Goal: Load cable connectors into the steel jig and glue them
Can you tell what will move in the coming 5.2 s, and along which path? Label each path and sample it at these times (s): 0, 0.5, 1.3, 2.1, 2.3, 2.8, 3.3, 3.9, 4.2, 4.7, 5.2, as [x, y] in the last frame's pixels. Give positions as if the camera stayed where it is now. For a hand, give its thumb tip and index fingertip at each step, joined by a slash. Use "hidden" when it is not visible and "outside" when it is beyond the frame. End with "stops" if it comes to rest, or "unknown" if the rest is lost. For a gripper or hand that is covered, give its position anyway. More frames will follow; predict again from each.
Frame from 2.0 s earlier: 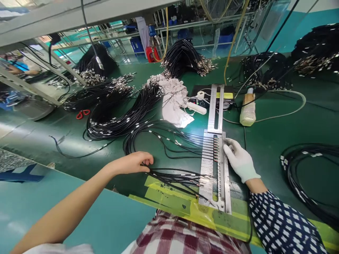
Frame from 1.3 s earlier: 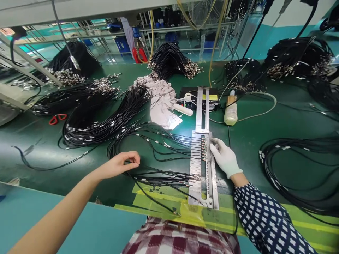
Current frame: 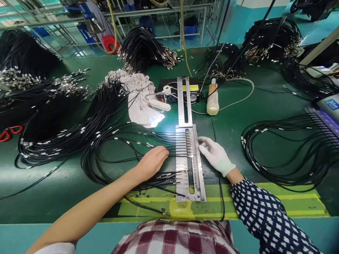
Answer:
looped bunch of black cables with connectors: [123, 157] [123, 155] [124, 155] [120, 164] [122, 165] [122, 165] [121, 160] [124, 155] [125, 154] [123, 157] [122, 160]
left hand: [167, 156]/[169, 157] [166, 156]/[171, 156] [171, 156]/[176, 156] [156, 168]/[162, 167] [141, 185]/[143, 184] [120, 185]/[119, 188] [163, 168]/[164, 168] [173, 161]/[180, 161] [175, 161]/[181, 161] [174, 162]/[182, 162] [169, 177]/[172, 177]
right hand: [200, 145]/[197, 140] [200, 146]/[197, 140] [200, 145]/[196, 141] [200, 149]/[196, 145] [200, 148]/[196, 146] [200, 147]/[196, 146] [200, 148]/[196, 145] [200, 147]/[196, 145] [200, 147]/[196, 145] [201, 146]/[196, 145] [201, 149]/[197, 148]

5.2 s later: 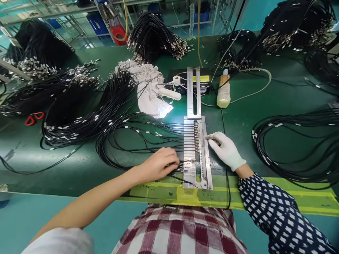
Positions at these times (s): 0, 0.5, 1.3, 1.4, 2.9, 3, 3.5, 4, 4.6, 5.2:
left hand: [178, 165]/[180, 165] [179, 156]/[181, 156] [178, 154]/[181, 154] [178, 153]/[181, 153] [174, 164]/[176, 164] [175, 159]/[178, 159] [179, 156]/[188, 157] [181, 155]/[189, 156] [178, 158]/[187, 157] [179, 176]/[180, 178]
right hand: [210, 140]/[205, 139] [210, 140]/[205, 139] [210, 139]/[205, 139] [210, 140]/[205, 139] [209, 147]/[205, 147] stops

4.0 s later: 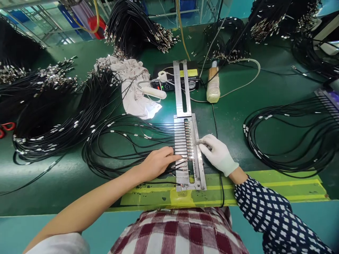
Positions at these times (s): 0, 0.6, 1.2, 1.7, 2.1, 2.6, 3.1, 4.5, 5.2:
left hand: [171, 157]/[181, 157] [169, 160]/[179, 158] [171, 180]/[172, 182] [146, 184]/[147, 184] [154, 172]/[155, 170] [170, 164]/[173, 163] [171, 163]/[181, 162] [158, 182]/[158, 183] [154, 179]/[153, 183]

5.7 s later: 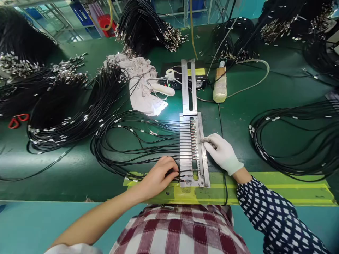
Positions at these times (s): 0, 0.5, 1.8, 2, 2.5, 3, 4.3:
left hand: [177, 170]/[178, 173] [177, 162]/[180, 162] [174, 174]/[180, 171] [171, 178]/[171, 179] [177, 165]/[179, 166] [181, 172]/[183, 175] [179, 172]/[190, 166]
right hand: [206, 143]/[201, 142] [206, 142]/[202, 142] [206, 142]/[202, 142] [206, 142]/[202, 142] [206, 142]/[202, 142] [208, 167]/[199, 164] [212, 157]/[204, 159]

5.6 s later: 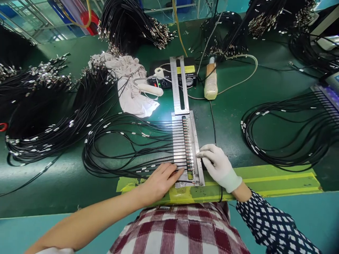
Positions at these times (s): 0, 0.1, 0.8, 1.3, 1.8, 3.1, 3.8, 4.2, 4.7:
tape-wrapped cardboard sleeve: [211, 82] [211, 82] [211, 82] [211, 82] [211, 82] [222, 83] [233, 116] [229, 115] [228, 114]
glue syringe with green cap: [211, 70] [211, 70] [211, 70] [211, 70] [211, 70] [219, 68] [251, 86] [240, 90] [238, 91]
left hand: [173, 177]/[184, 170] [170, 176]/[183, 169] [164, 181]/[176, 175] [166, 181]/[175, 174] [165, 181]/[177, 174] [192, 177]/[194, 172] [185, 185]/[193, 175] stops
right hand: [205, 156]/[197, 158] [204, 156]/[197, 157] [204, 156]/[197, 158] [204, 156]/[197, 157] [205, 157]/[196, 157] [217, 75]/[220, 75] [234, 118]/[240, 102] [232, 119]/[233, 105] [233, 120]/[231, 104]

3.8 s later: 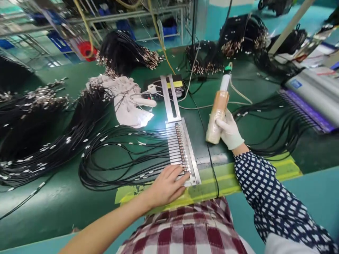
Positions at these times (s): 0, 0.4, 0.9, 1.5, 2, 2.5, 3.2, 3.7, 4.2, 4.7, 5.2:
tape-wrapped cardboard sleeve: [217, 117] [214, 117] [213, 117] [210, 127] [200, 148] [190, 121] [200, 99] stops
glue syringe with green cap: [223, 92] [217, 97] [215, 97] [240, 89] [233, 115] [292, 108] [263, 108] [229, 116] [197, 110] [189, 111] [188, 109]
left hand: [183, 185]/[189, 174] [182, 185]/[188, 170] [181, 185]/[188, 173] [188, 171]/[182, 140] [192, 173]/[193, 146] [188, 136]/[189, 121] [183, 120]/[188, 119] [168, 136]/[167, 140] [174, 138]/[174, 126] [172, 138]/[174, 128] [172, 139]/[174, 131]
right hand: [216, 118]/[221, 106] [216, 119]/[216, 109] [216, 120]/[214, 108] [212, 137]/[207, 112] [236, 116]/[212, 116] [310, 103]/[286, 98] [266, 105]/[244, 105] [235, 112]/[219, 111] [187, 117]/[187, 116] [185, 124]/[182, 120] [185, 124]/[182, 120]

